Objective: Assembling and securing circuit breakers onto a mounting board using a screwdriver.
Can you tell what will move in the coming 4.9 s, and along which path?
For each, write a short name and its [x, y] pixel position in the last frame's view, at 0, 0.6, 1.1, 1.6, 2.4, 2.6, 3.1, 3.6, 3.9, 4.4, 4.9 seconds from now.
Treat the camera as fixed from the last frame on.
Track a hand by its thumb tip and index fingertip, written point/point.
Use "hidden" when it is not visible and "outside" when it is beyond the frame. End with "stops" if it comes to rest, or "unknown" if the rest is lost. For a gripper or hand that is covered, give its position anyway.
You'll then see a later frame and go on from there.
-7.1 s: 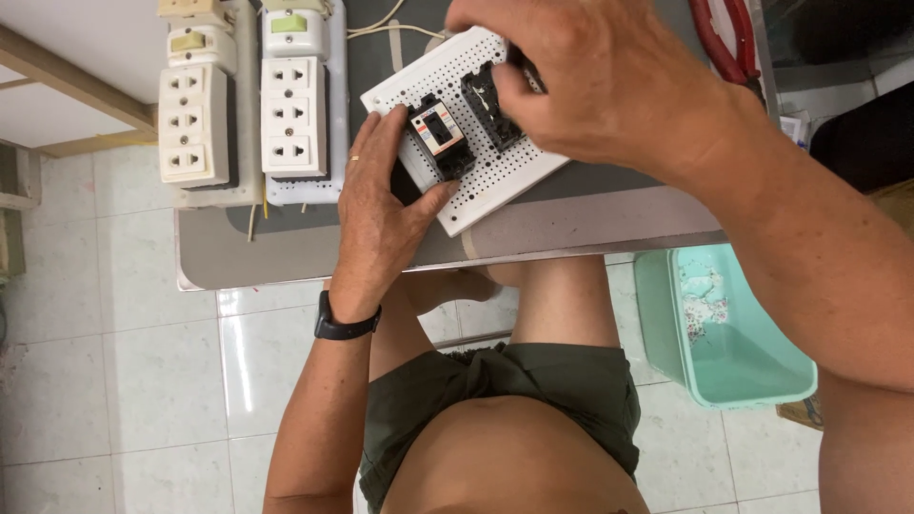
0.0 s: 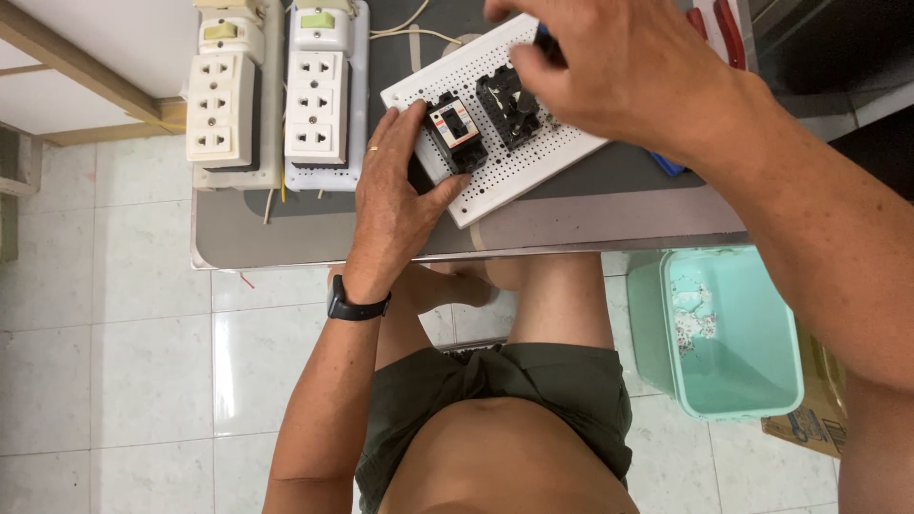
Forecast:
gray precision screwdriver with blue cap: [541, 51] [547, 50] [546, 53] [530, 79] [478, 103] [477, 107] [481, 102] [468, 101] [470, 97] [456, 109] [463, 103]
white perforated mounting board with circuit breakers: [503, 117] [504, 117] [505, 115] [500, 116] [488, 128] stops
right hand: [528, 42]/[506, 10] [539, 62]/[525, 31] [544, 58]/[542, 57] [533, 52]/[537, 60] [481, 93]/[427, 37] [466, 101]/[425, 47] [455, 103]/[437, 64] [447, 103]/[422, 63] [443, 88]/[434, 71] [458, 103]/[397, 80] [439, 114]/[409, 77]

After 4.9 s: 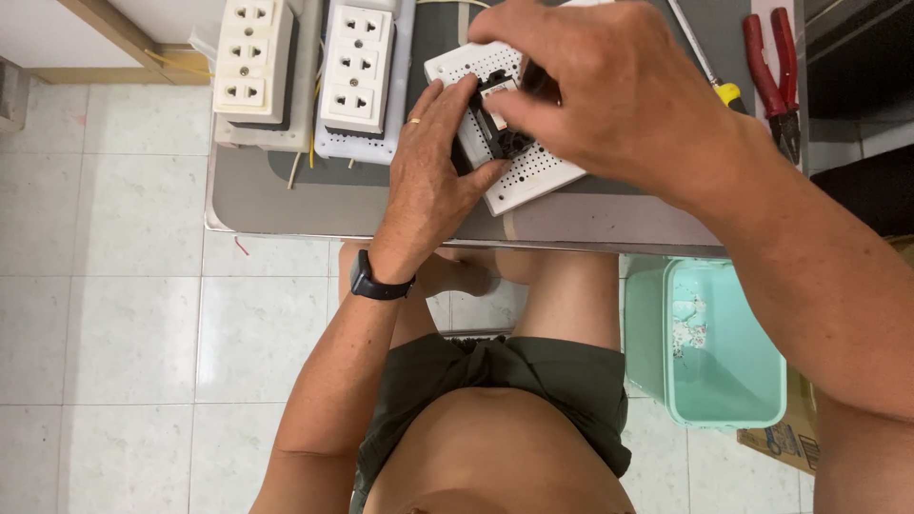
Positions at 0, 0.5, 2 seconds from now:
right hand: [502, 89]/[479, 44] [506, 77]/[492, 50] [525, 83]/[551, 75]

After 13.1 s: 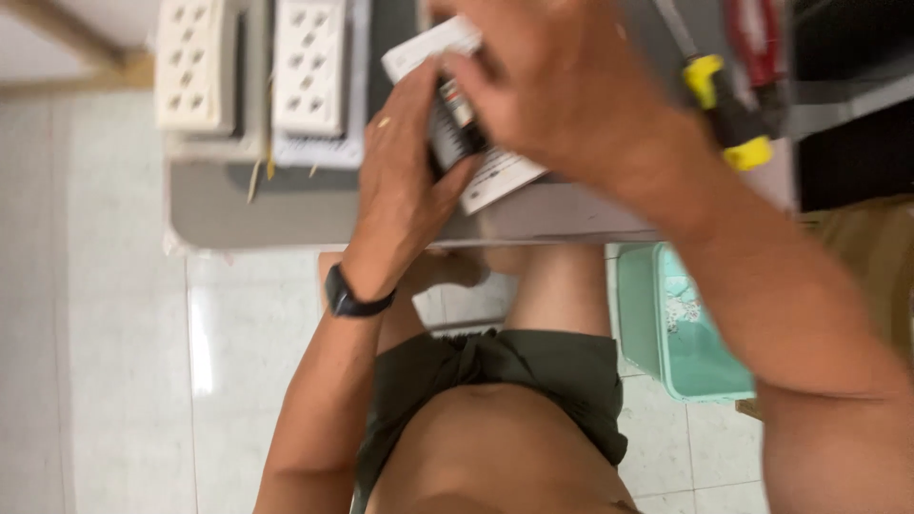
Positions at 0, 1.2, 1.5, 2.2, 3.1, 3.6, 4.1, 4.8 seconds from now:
gray precision screwdriver with blue cap: hidden [711, 165] [713, 165] [671, 83] [630, 72] [629, 70] [628, 69] [637, 62]
white perforated mounting board with circuit breakers: [488, 114] [542, 85] [547, 84] [536, 90] [538, 90] [543, 103] [538, 109] [538, 109]
left hand: [476, 154]/[445, 66] [477, 150]/[448, 53] [491, 153]/[449, 48] [480, 163]/[443, 64] stops
right hand: [456, 58]/[447, 34] [765, 115]/[767, 95] [775, 126]/[781, 104] [693, 36]/[700, 13] [607, 57]/[628, 41] [616, 48]/[599, 23] [607, 55]/[592, 4] [617, 29]/[622, 2]

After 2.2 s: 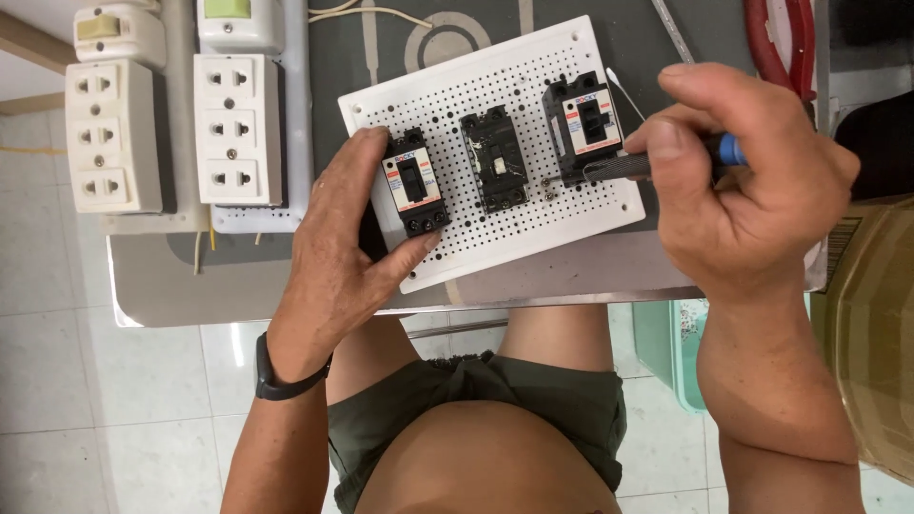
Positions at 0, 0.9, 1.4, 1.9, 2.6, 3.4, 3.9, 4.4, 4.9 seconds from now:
gray precision screwdriver with blue cap: [643, 166] [595, 144] [590, 149] [585, 155] [594, 147] [594, 167] [605, 164] [645, 161] [664, 149]
white perforated mounting board with circuit breakers: [491, 154] [493, 156] [499, 172] stops
right hand: [668, 111]/[677, 80] [568, 123]/[588, 111] [568, 130]/[543, 104] [558, 137]/[530, 84] [567, 108]/[568, 83] [615, 159]/[534, 97] [581, 156]/[543, 82] [646, 140]/[628, 107] [680, 129]/[671, 126]

